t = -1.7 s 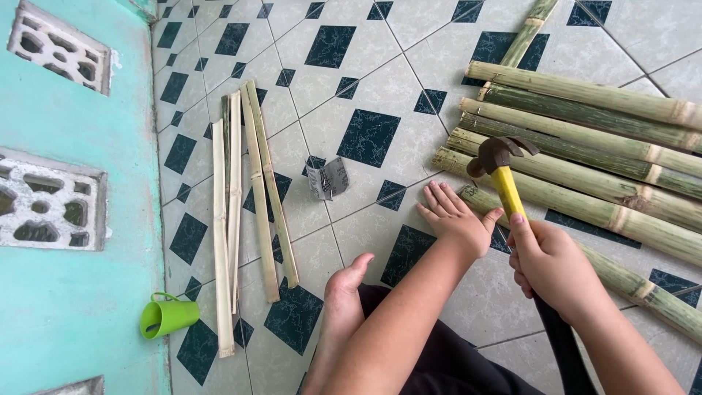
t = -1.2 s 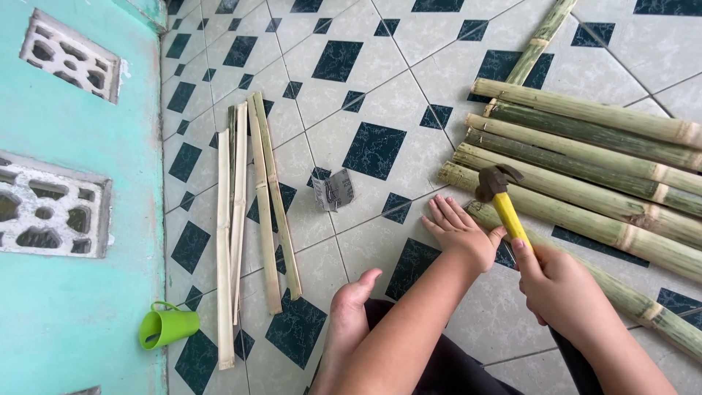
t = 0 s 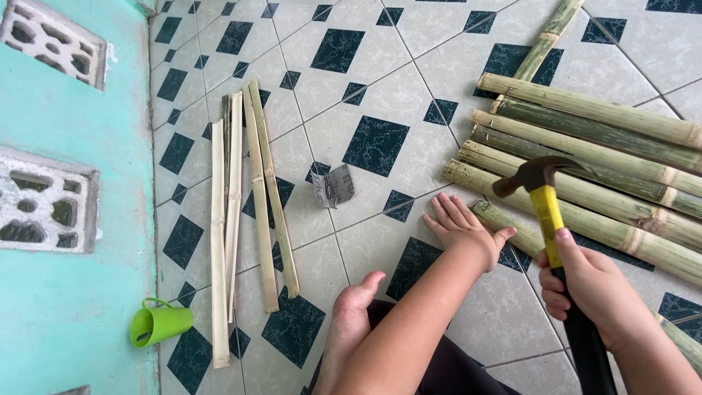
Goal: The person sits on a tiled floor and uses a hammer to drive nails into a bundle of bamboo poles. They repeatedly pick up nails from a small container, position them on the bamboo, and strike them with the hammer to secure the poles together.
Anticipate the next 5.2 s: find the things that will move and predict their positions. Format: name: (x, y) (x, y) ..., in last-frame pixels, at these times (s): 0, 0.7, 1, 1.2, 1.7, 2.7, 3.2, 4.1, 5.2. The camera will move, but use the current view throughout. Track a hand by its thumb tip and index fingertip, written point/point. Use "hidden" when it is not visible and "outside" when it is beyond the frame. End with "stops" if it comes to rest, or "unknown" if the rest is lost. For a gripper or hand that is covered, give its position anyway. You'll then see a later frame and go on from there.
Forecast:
claw hammer with yellow and black handle: (556, 248) (529, 244) (529, 235) (532, 239) (535, 247) (561, 251) (552, 243) (569, 240) (542, 244)
left hand: (511, 223)/(453, 197) (510, 224)/(453, 197) (511, 223)/(453, 195) (510, 224)/(453, 195) (512, 225)/(454, 197) (511, 226)/(452, 199) (509, 225)/(453, 198) (490, 219)/(492, 203) (495, 222)/(492, 208)
right hand: (562, 230)/(541, 265) (535, 237)/(527, 278) (532, 236)/(515, 264) (538, 241)/(522, 274) (542, 240)/(524, 278) (573, 230)/(545, 260) (562, 224)/(532, 257) (576, 232)/(554, 266) (546, 238)/(531, 280)

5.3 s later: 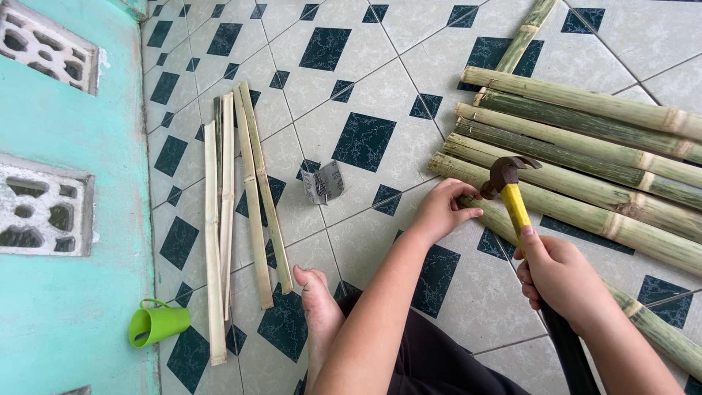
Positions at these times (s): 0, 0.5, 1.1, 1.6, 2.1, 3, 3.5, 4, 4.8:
left hand: (479, 214)/(478, 199) (473, 214)/(475, 197) (476, 214)/(473, 200) (478, 202)/(475, 197) (475, 196)/(472, 198) (476, 219)/(471, 211) (478, 220)/(473, 213) (474, 218)/(470, 209) (475, 202)/(476, 196)
right hand: (528, 226)/(515, 267) (527, 228)/(517, 267) (524, 230)/(514, 267) (524, 231)/(513, 268) (519, 236)/(512, 269) (521, 235)/(514, 272) (519, 237)/(511, 272) stops

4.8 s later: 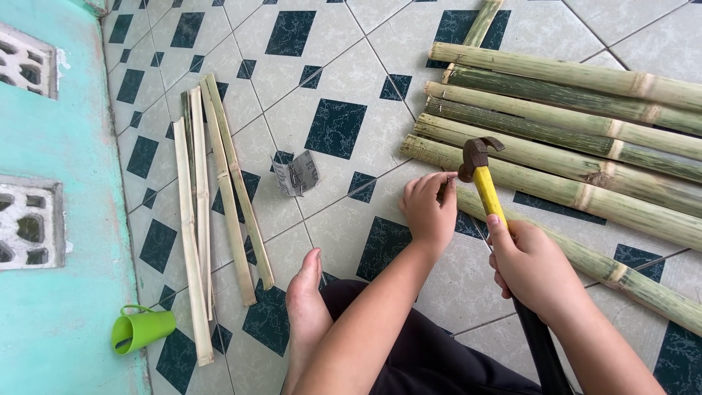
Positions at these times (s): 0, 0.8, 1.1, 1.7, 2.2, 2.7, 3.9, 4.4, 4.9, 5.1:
claw hammer with yellow and black handle: (498, 217) (502, 219) (501, 221) (503, 224) (517, 219) (523, 215) (522, 219) (519, 220) stops
small metal nail: (453, 179) (449, 176) (455, 177) (452, 176) (463, 177) (465, 170) (455, 171) stops
left hand: (453, 185)/(454, 179) (450, 209)/(457, 187) (463, 192)/(463, 185) (458, 191)/(459, 182) (466, 187)/(468, 181) (466, 177)/(467, 171) (456, 175)/(455, 172) stops
right hand: (493, 221)/(489, 257) (498, 221)/(493, 255) (498, 224)/(495, 260) (497, 228)/(503, 268) (511, 220)/(509, 261) (518, 216)/(513, 253) (514, 218)/(512, 256) (511, 219)/(509, 257) stops

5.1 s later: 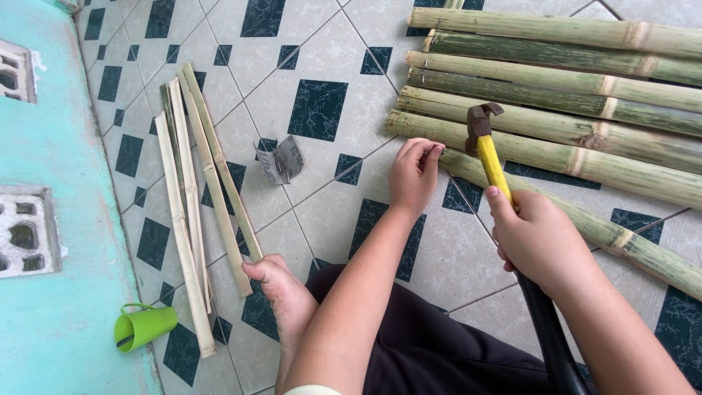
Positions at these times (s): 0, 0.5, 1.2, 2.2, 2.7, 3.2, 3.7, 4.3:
claw hammer with yellow and black handle: (500, 191) (502, 193) (483, 196) (477, 194) (475, 196) (476, 192) stops
left hand: (442, 148)/(442, 149) (442, 156)/(443, 154) (442, 154)/(439, 155) (439, 156)/(437, 155) (440, 160)/(437, 158) (439, 158)/(435, 160) (458, 178)/(401, 139) (459, 175)/(389, 145)
right hand: (493, 192)/(494, 231) (496, 194)/(496, 236) (478, 200)/(486, 238) (472, 198)/(485, 238) (470, 200)/(484, 242) (472, 197)/(483, 239) (474, 195)/(474, 230) (479, 195)/(478, 233)

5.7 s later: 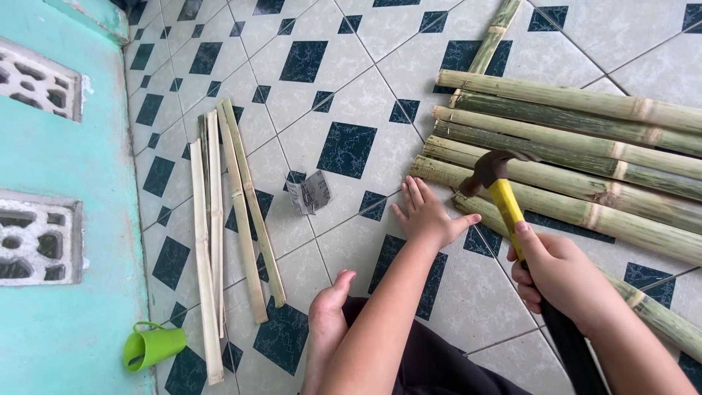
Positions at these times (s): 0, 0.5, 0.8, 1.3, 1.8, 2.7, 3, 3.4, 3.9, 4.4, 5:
claw hammer with yellow and black handle: (520, 229) (521, 230) (535, 233) (533, 235) (511, 235) (539, 242) (545, 250) (546, 263) (544, 256) stops
left hand: (479, 218)/(414, 178) (480, 219)/(416, 177) (482, 218)/(416, 177) (482, 218)/(417, 176) (484, 218)/(417, 176) (469, 273)/(450, 224) (465, 270)/(467, 229) (465, 270)/(470, 230) (461, 267)/(474, 227) (464, 260)/(471, 227) (460, 261)/(470, 229)
right hand: (522, 223)/(510, 262) (520, 222)/(513, 261) (534, 214)/(521, 248) (532, 217)/(520, 251) (512, 225)/(503, 262) (528, 245)/(550, 264) (543, 261)/(561, 269) (521, 286)/(546, 303) (434, 296)/(433, 283) (444, 310)/(438, 300) (450, 301)/(436, 294)

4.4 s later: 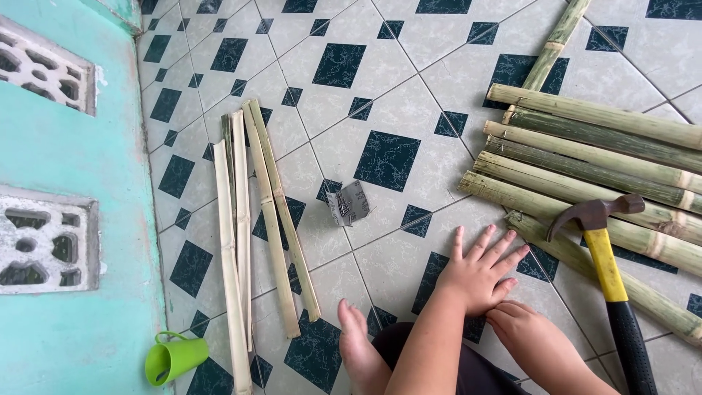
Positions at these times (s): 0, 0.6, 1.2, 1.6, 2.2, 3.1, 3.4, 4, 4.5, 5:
claw hammer with yellow and black handle: (610, 281) (610, 281) (610, 281) (610, 281) (607, 276) (630, 258) (658, 268) (611, 256) stops
left hand: (516, 280)/(523, 247) (511, 281)/(523, 248) (511, 284)/(525, 249) (509, 278)/(520, 244) (509, 280)/(519, 246) (512, 293)/(517, 251) (512, 300)/(492, 284) (474, 178)/(466, 189) (485, 194)/(476, 154) (479, 195)/(470, 168)
right hand: (496, 331)/(487, 320) (510, 324)/(492, 316) (537, 285)/(537, 250) (572, 291)/(604, 256) (606, 294)/(615, 289) (616, 243)/(599, 249) (671, 233)/(636, 258) (596, 238)/(592, 264) (584, 250)/(579, 256) (580, 249)/(589, 264)

